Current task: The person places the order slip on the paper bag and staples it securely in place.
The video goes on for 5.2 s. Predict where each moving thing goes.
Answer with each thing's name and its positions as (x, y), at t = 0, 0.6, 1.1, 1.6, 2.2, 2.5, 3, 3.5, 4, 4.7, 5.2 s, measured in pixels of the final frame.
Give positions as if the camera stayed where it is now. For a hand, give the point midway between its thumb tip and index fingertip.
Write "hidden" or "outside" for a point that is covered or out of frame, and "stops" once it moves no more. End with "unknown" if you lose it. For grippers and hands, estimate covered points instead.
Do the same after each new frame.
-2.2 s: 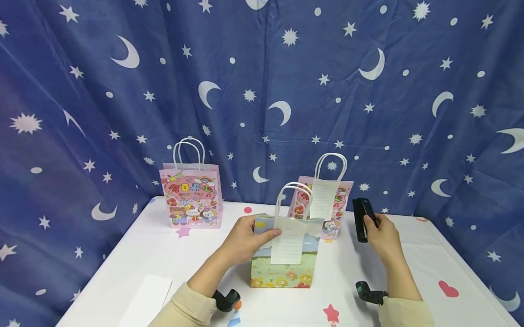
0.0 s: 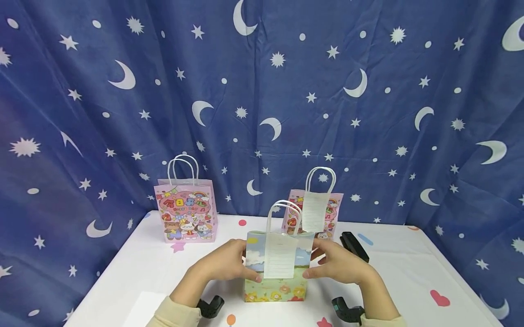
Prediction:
green and blue paper bag with slip: (278, 267) (265, 254) (252, 241) (242, 232) (246, 227) (245, 225) (245, 225) (255, 222) stops
left hand: (260, 270) (248, 252) (230, 232) (227, 228) (231, 220) (230, 218) (229, 220) (224, 230) (205, 236) (162, 228) (165, 222)
right hand: (301, 261) (284, 247) (275, 236) (272, 221) (268, 220) (267, 219) (268, 219) (272, 225) (258, 232) (218, 232) (202, 226)

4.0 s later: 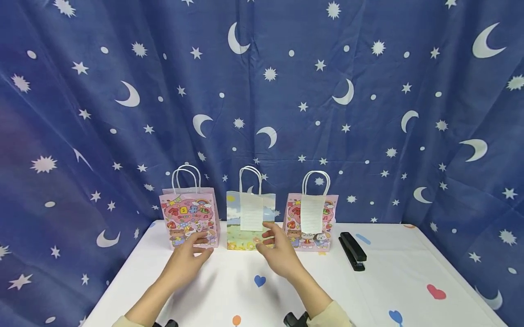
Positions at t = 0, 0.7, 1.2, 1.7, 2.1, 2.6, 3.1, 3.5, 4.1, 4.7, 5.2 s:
pink cartoon paper bag: (190, 218) (190, 218) (189, 220) (186, 224) (187, 233) (213, 243) (247, 250) (269, 256) (279, 266) stops
left hand: (208, 240) (168, 235) (170, 229) (166, 232) (164, 243) (189, 253) (220, 259) (240, 265) (251, 276) (252, 276) (255, 245)
right hand: (258, 234) (220, 236) (205, 231) (206, 233) (213, 239) (244, 244) (277, 252) (297, 259) (309, 270) (310, 270) (309, 245)

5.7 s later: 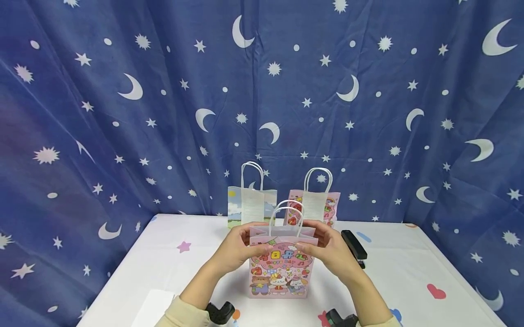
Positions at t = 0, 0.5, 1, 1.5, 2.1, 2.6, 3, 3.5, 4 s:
black stapler: (355, 246) (355, 246) (355, 246) (355, 246) (355, 246) (351, 248) (350, 248) (349, 246) (353, 232)
right hand: (298, 234) (296, 239) (297, 239) (306, 236) (347, 226) (361, 240) (354, 242) (351, 241) (356, 229)

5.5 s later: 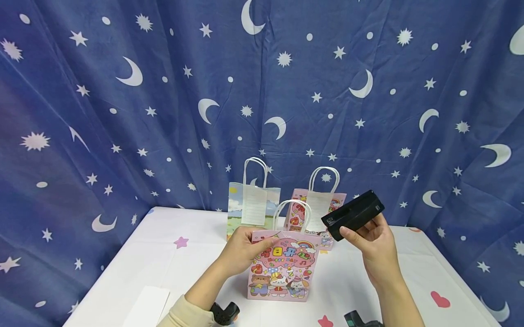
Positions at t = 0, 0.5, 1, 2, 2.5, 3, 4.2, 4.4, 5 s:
black stapler: (353, 215) (346, 222) (324, 230) (293, 225) (297, 229) (296, 231) (293, 228) stops
left hand: (277, 240) (277, 240) (278, 240) (278, 240) (277, 240) (277, 239) (286, 246) stops
right hand: (348, 217) (340, 225) (317, 234) (295, 222) (290, 237) (289, 237) (285, 236) stops

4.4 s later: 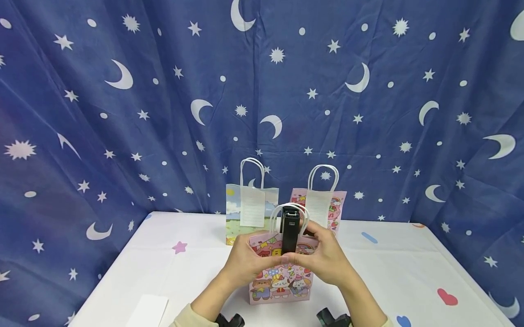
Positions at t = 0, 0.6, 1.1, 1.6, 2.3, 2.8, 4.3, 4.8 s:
black stapler: (290, 230) (288, 227) (288, 228) (288, 226) (289, 228) (290, 234) (310, 221) (338, 208)
left hand: (286, 247) (285, 247) (286, 246) (286, 245) (284, 246) (277, 239) stops
right hand: (282, 240) (281, 237) (281, 236) (281, 234) (281, 237) (283, 243) (301, 225) (328, 214)

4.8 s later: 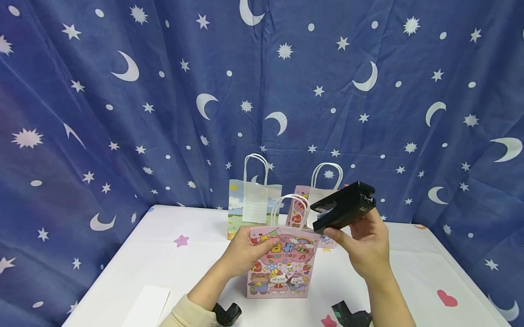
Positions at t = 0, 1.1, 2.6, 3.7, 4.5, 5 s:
black stapler: (343, 206) (359, 195) (358, 229) (355, 247) (359, 243) (359, 243)
right hand: (332, 212) (361, 197) (365, 225) (361, 242) (359, 220) (310, 235)

